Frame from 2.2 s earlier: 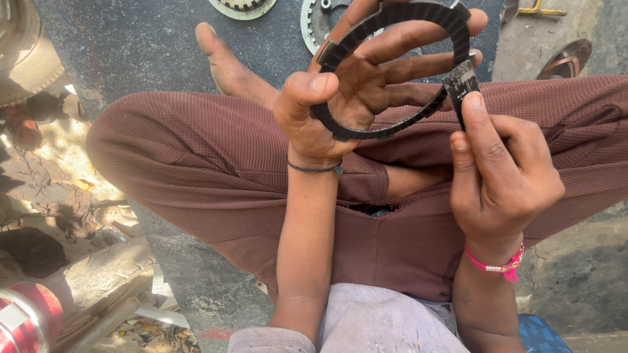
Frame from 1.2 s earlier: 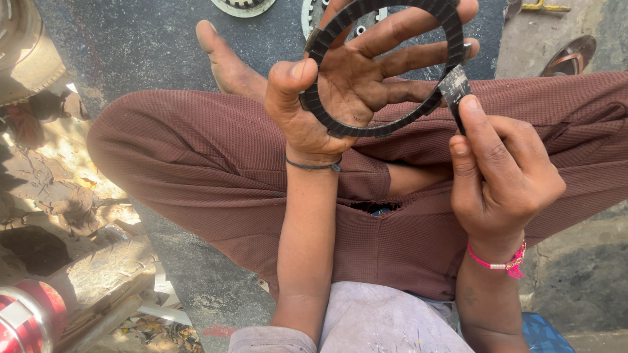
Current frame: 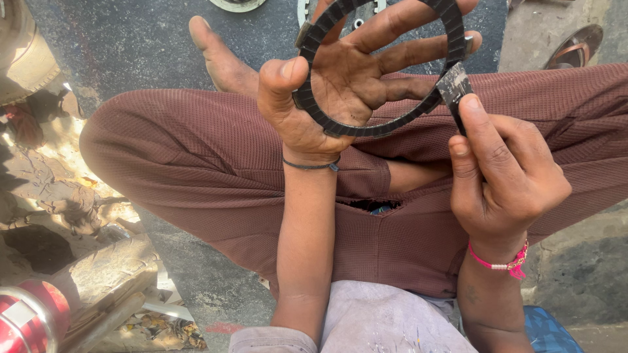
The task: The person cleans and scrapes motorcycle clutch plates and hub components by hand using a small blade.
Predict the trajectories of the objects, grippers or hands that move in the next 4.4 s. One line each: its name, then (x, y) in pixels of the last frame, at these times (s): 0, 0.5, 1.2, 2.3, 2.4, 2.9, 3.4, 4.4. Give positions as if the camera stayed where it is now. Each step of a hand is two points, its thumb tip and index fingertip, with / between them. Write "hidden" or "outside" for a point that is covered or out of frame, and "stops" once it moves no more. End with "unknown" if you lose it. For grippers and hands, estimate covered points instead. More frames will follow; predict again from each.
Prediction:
black ring-shaped clutch friction plate: (380, 59) (379, 60) (391, 70) (392, 61) (394, 61) (419, 70) (408, 63) (398, 59)
small black scraper blade: (461, 104) (462, 102) (471, 101) (483, 116) (483, 115) (505, 100) (517, 98) (521, 135)
left hand: (295, 75)/(362, 10) (297, 74)/(362, 12) (311, 68)/(398, 5) (310, 70)/outside (317, 69)/outside (366, 73)/outside (330, 60)/(413, 11) (307, 56)/outside
right hand: (452, 126)/(470, 105) (457, 128)/(471, 105) (462, 123)/(483, 98) (493, 116)/(485, 86) (491, 117)/(485, 84) (508, 109)/(520, 74) (520, 116)/(532, 76) (508, 151)/(532, 111)

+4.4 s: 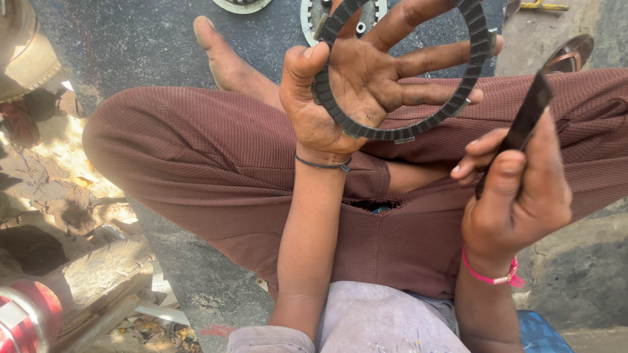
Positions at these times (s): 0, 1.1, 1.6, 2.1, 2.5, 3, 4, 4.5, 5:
black ring-shaped clutch friction plate: (402, 57) (403, 62) (408, 63) (412, 63) (418, 61) (433, 59) (403, 56) stops
small black scraper blade: (520, 131) (432, 181) (431, 181) (429, 176) (426, 170) (425, 159) (463, 118) (444, 149) (440, 145)
left hand: (314, 54)/outside (333, 68)/outside (351, 73)/outside (361, 78)/(399, 3) (368, 82)/outside (402, 99)/(430, 21) (353, 71)/(396, 3) (348, 80)/(386, 16) (350, 84)/(388, 18)
right hand: (508, 147)/(530, 109) (419, 191)/(433, 175) (421, 193)/(431, 172) (419, 189)/(431, 169) (419, 180)/(430, 162) (421, 170)/(426, 150) (454, 132)/(459, 107) (437, 166)/(449, 142) (433, 163)/(443, 135)

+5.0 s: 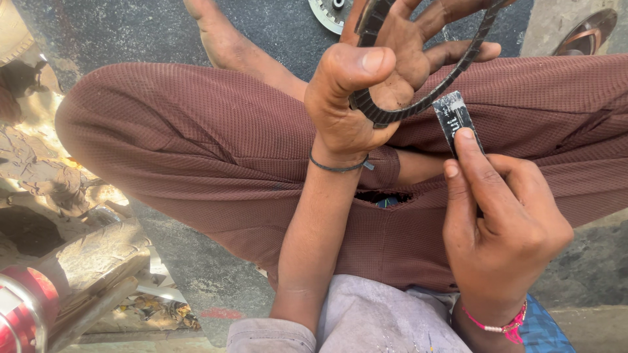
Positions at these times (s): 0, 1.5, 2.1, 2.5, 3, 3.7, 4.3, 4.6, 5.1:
black ring-shaped clutch friction plate: (428, 39) (443, 42) (462, 47) (468, 51) (460, 46) (450, 43) (442, 46) (447, 47) (454, 49)
small black scraper blade: (463, 140) (447, 175) (450, 171) (455, 171) (460, 167) (446, 152) (431, 146) (439, 167) (426, 177)
left hand: (366, 67)/outside (338, 54)/outside (368, 51)/outside (398, 53)/outside (405, 49)/outside (415, 30)/outside (393, 24)/(479, 2) (383, 27)/outside (403, 59)/outside
right hand: (452, 159)/(468, 129) (427, 185)/(456, 161) (429, 182)/(460, 153) (443, 184)/(450, 160) (449, 183)/(451, 148) (438, 173)/(434, 139) (420, 158)/(426, 132) (423, 176)/(444, 146) (407, 190)/(435, 157)

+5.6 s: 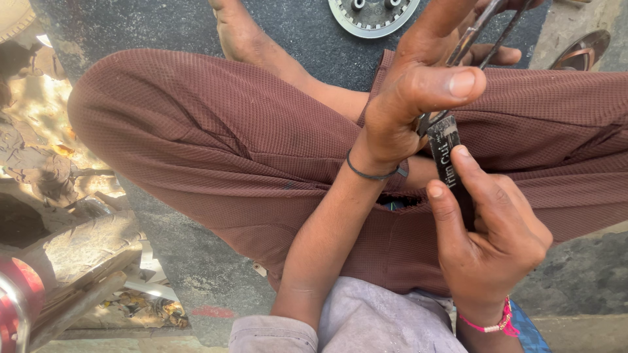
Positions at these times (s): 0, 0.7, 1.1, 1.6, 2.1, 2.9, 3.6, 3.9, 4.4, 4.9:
small black scraper blade: (454, 171) (448, 179) (449, 179) (478, 172) (448, 181) (451, 183) (456, 183) (475, 174) (476, 174) (489, 175)
left hand: (445, 64)/outside (458, 73)/(497, 0) (463, 76)/(500, 4) (467, 81)/(504, 5) (468, 84)/(505, 8) unknown
right hand: (434, 179)/(463, 146) (429, 190)/(457, 162) (433, 189)/(457, 159) (452, 181)/(488, 156) (430, 187)/(458, 157) (429, 190)/(459, 164) (435, 193)/(469, 171) (451, 182)/(489, 155) (453, 187)/(489, 158) (462, 186)/(498, 159)

